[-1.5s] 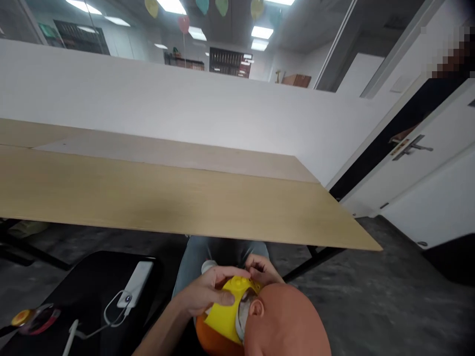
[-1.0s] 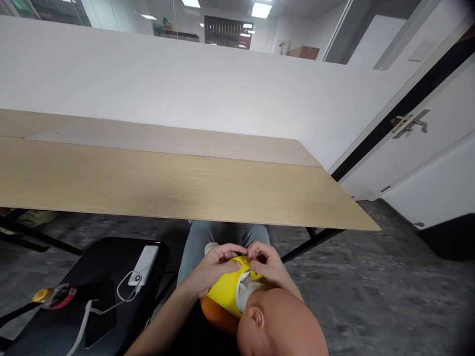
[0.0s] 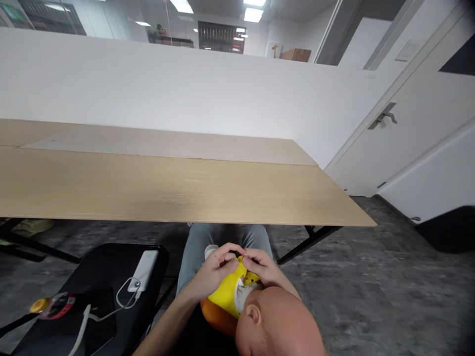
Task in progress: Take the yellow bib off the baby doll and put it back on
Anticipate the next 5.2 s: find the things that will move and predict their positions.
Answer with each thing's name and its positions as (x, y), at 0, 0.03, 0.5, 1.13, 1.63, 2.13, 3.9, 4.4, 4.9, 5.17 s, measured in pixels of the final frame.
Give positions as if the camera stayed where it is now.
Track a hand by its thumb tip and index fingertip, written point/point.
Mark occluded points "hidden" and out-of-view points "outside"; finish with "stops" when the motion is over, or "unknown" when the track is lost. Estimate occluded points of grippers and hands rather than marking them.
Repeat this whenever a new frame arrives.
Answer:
baby doll: (267, 316) (267, 316) (268, 319) (268, 317) (268, 316) (262, 313) (241, 158) (237, 154) (234, 145) (234, 145)
yellow bib with orange pocket: (226, 294) (226, 294) (225, 295) (225, 294) (225, 294) (219, 307) (243, 199) (240, 189) (237, 185) (236, 177)
left hand: (242, 262)/(244, 256) (242, 262)/(244, 256) (242, 262)/(241, 256) (243, 264)/(241, 277) (237, 273)/(243, 279) (233, 308)/(228, 291) (239, 172)/(233, 173) unknown
right hand: (241, 259)/(235, 264) (242, 259)/(235, 265) (243, 259)/(243, 269) (247, 254)/(248, 264) (248, 253)/(248, 263) (257, 236)/(253, 247) (252, 171)/(252, 173) (246, 172)/(244, 174) (244, 165)/(245, 165) (247, 143)/(251, 148)

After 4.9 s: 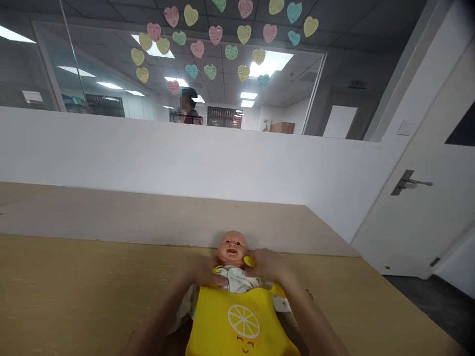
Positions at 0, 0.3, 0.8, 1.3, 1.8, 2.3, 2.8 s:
yellow bib with orange pocket: (239, 324) (238, 321) (235, 311) (239, 300) (235, 299) (235, 310) (235, 322)
left hand: (227, 283)/(225, 270) (226, 264)/(214, 269) (218, 252)/(208, 236) unknown
right hand: (249, 274)/(251, 268) (253, 239)/(260, 244) (256, 230)/(262, 224) (249, 289)/(258, 296) (252, 279)/(258, 289) (257, 252)/(253, 259) (253, 257)/(251, 255)

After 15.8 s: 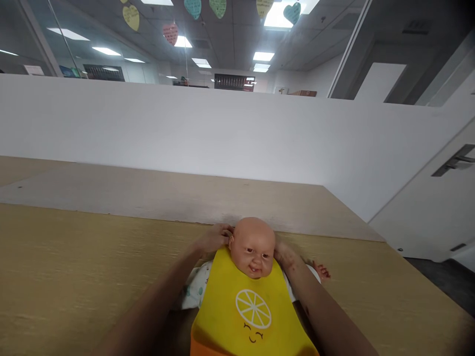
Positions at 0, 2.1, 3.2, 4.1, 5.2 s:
baby doll: (251, 272) (245, 334) hidden hidden hidden
yellow bib with orange pocket: (251, 316) (245, 326) hidden hidden hidden
left hand: (232, 245)/(240, 238) (244, 248)/(245, 246) unknown

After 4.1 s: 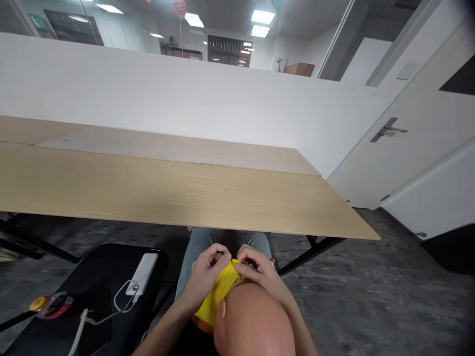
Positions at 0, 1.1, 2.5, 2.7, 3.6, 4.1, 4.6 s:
baby doll: (252, 318) (248, 320) (246, 318) (241, 316) (229, 309) (230, 304) (233, 300)
yellow bib with orange pocket: (215, 295) (211, 299) (207, 303) (203, 303) (194, 304) stops
left hand: (232, 256)/(229, 260) (231, 272)/(235, 276) (231, 273)/(236, 279) (229, 274)/(235, 272) unknown
right hand: (236, 265)/(241, 270) (241, 260)/(243, 267) (248, 254)/(252, 262) (253, 250)/(254, 255) (251, 293)/(245, 267) (254, 293)/(241, 266) (253, 282)/(242, 258)

